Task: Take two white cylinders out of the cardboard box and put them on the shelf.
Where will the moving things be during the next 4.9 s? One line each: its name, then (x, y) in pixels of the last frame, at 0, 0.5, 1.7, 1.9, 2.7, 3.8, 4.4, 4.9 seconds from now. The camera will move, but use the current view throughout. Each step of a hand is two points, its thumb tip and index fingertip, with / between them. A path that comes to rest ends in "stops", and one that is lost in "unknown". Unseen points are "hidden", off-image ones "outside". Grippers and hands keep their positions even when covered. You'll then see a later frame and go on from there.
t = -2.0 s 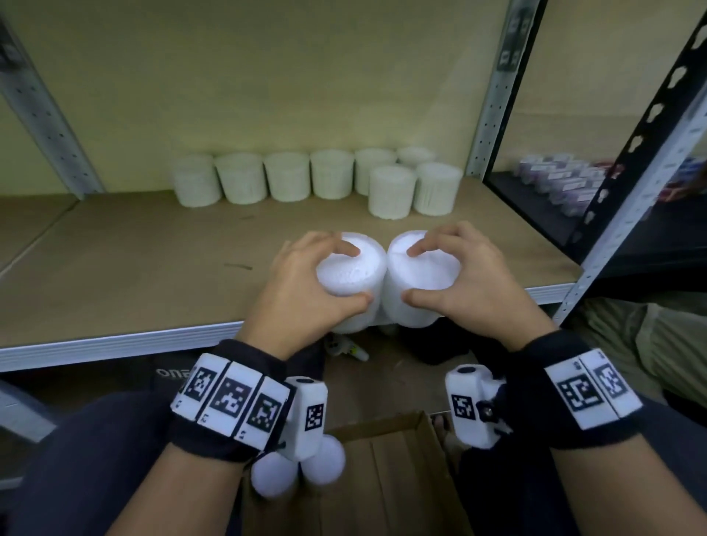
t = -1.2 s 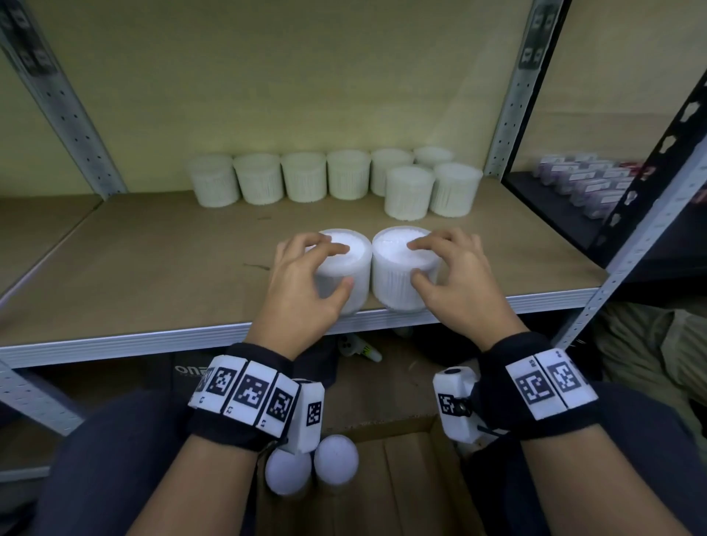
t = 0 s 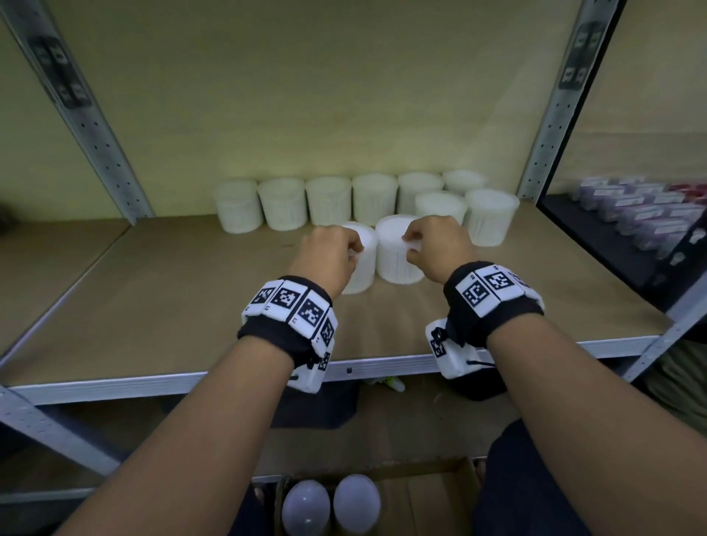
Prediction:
white cylinder tub: (360, 257) (347, 229) (338, 222) stops
white cylinder tub: (398, 250) (382, 227) (386, 222) stops
white cylinder tub: (306, 508) (306, 508) (306, 508) (306, 508) hidden (323, 506) (332, 461) (343, 404)
white cylinder tub: (357, 504) (357, 504) (357, 504) (357, 504) (357, 498) (352, 504) (373, 446) (411, 384)
left hand: (353, 252)/(361, 244) (337, 216)/(345, 213) (304, 368)/(299, 340) (312, 426)/(308, 399) (329, 517)/(329, 482) (326, 532)/(321, 481) (336, 492)/(336, 420) (361, 440)/(356, 345)
right hand: (413, 249)/(406, 234) (398, 219)/(388, 210) (347, 351)/(341, 333) (344, 401)/(341, 391) (354, 499)/(360, 470) (345, 535)/(343, 483) (371, 489)/(360, 421) (403, 441)/(386, 349)

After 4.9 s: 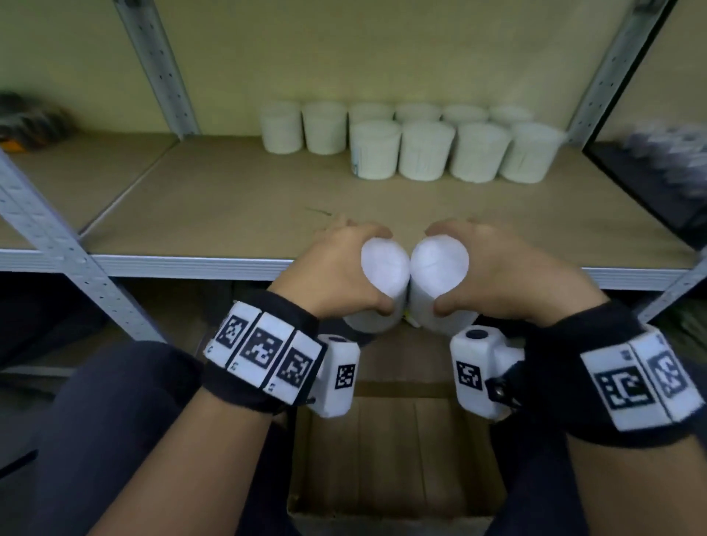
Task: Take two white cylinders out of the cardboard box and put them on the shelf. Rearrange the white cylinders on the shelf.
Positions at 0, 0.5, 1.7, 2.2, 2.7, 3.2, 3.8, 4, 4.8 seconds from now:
white cylinder tub: (380, 282) (359, 216) (324, 204) (290, 171) (280, 147) (282, 138) (281, 132) stops
white cylinder tub: (440, 282) (413, 219) (376, 206) (327, 171) (314, 148) (317, 142) (328, 141) stops
left hand: (395, 307)/(395, 234) (378, 221)/(363, 200) (318, 204)/(327, 194) (280, 167)/(291, 162) (268, 144)/(279, 143) (270, 137)/(280, 134) (294, 127)/(291, 116) (345, 109)/(337, 95) (506, 132)/(488, 125)
right hand: (432, 310)/(423, 239) (401, 224)/(417, 197) (388, 209)/(374, 195) (340, 160)/(325, 158) (323, 138)/(312, 138) (328, 138)/(317, 138) (338, 116)/(336, 100) (395, 106)/(393, 94) (535, 125)/(544, 129)

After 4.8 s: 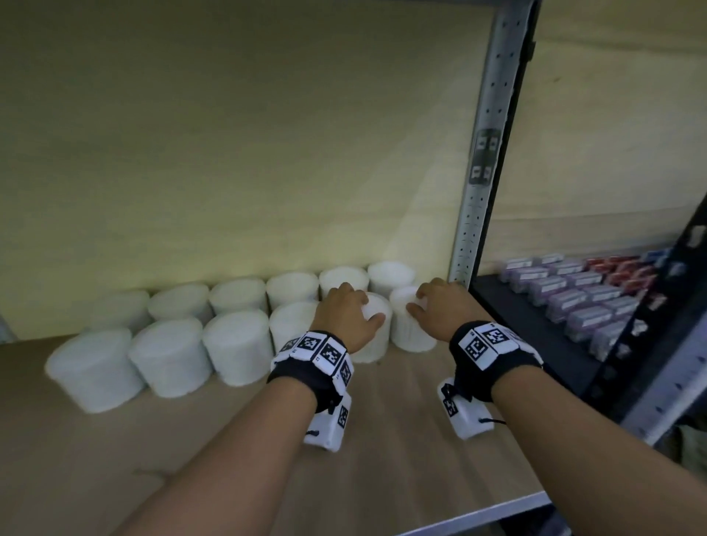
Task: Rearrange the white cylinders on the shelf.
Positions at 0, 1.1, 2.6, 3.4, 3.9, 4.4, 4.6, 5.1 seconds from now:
right hand: (411, 302)/(423, 297) (410, 304)/(418, 297) (424, 312)/(398, 302) (413, 312)/(407, 292) (398, 303)/(424, 295) (413, 315)/(403, 295) (420, 313)/(400, 297) (420, 313)/(400, 294)

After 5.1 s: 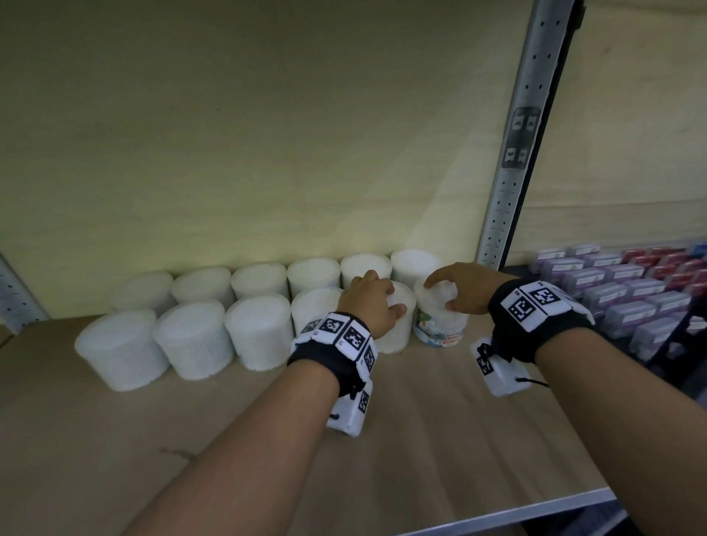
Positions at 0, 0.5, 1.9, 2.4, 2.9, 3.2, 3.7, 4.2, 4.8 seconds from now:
white cylinder tub: (397, 320) (389, 322) (395, 321) (393, 321) (398, 332) (408, 355) (439, 419) (457, 453) (430, 460)
white cylinder tub: (440, 313) (440, 314) (441, 314) (441, 314) (447, 324) (465, 348) (511, 415) (539, 454) (538, 408)
left hand: (404, 304)/(390, 289) (371, 303)/(405, 293) (409, 300)/(384, 284) (404, 305)/(391, 281) (409, 315)/(393, 291) (423, 339)/(406, 314) (458, 404)/(437, 371) (481, 441)/(456, 399) (397, 379)/(392, 343)
right hand: (446, 303)/(425, 283) (447, 302)/(423, 283) (445, 303)/(424, 284) (446, 303)/(425, 284) (447, 314)/(427, 293) (469, 335)/(445, 308) (516, 398)/(479, 359) (545, 433)/(499, 389) (464, 368)/(443, 344)

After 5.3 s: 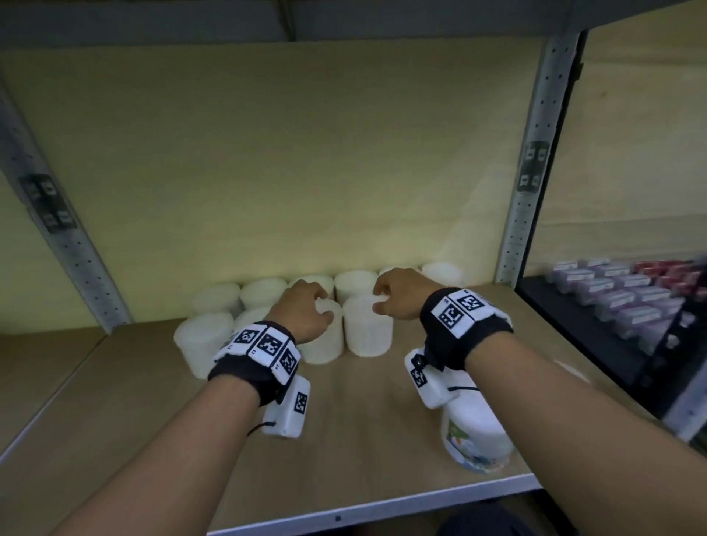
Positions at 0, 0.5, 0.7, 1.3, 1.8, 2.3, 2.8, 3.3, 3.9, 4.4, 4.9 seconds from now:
left hand: (333, 311)/(324, 293) (329, 317)/(318, 304) (330, 317)/(318, 303) (329, 317)/(318, 304) (329, 317)/(319, 304) (329, 316)/(319, 304) (328, 317)/(320, 303) (328, 317)/(320, 303) (329, 317)/(320, 304) (314, 322)/(325, 304) (332, 312)/(315, 302)
right hand: (372, 304)/(375, 290) (356, 318)/(371, 297) (362, 317)/(370, 299) (356, 306)/(367, 293) (361, 316)/(363, 296) (358, 304)/(369, 292) (351, 314)/(370, 297) (376, 310)/(352, 298) (365, 318)/(365, 295) (365, 317)/(369, 299) (365, 317)/(369, 299)

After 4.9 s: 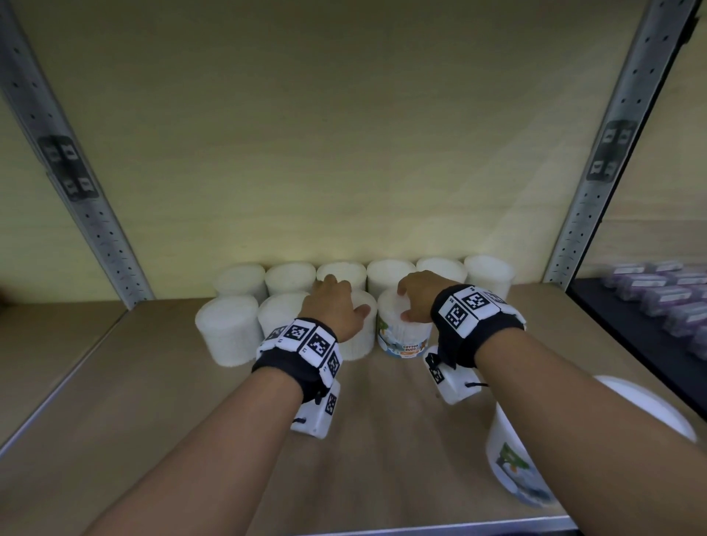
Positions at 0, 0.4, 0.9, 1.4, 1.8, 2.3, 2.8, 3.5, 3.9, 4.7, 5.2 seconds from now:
white cylinder tub: (357, 328) (356, 328) (356, 327) (355, 327) (353, 328) (353, 329) (353, 330) (352, 406) (361, 455) (367, 459) (365, 459)
white cylinder tub: (403, 325) (403, 326) (403, 325) (402, 325) (403, 326) (402, 325) (404, 328) (424, 405) (448, 457) (458, 464) (456, 475)
left hand: (367, 305)/(347, 293) (361, 314)/(352, 293) (357, 300)/(355, 286) (363, 312)/(357, 291) (348, 312)/(362, 295) (359, 313)/(355, 290) (356, 318)/(359, 297) (363, 397)/(366, 359) (377, 450)/(378, 404) (368, 433)/(368, 385) (251, 339)/(248, 311)
right hand: (402, 313)/(406, 293) (401, 313)/(406, 293) (401, 313)/(406, 293) (400, 314)/(406, 294) (401, 313)/(405, 293) (402, 313)/(406, 294) (402, 315)/(406, 297) (414, 394)/(422, 354) (438, 449)/(444, 402) (443, 421)/(439, 380) (314, 339)/(319, 318)

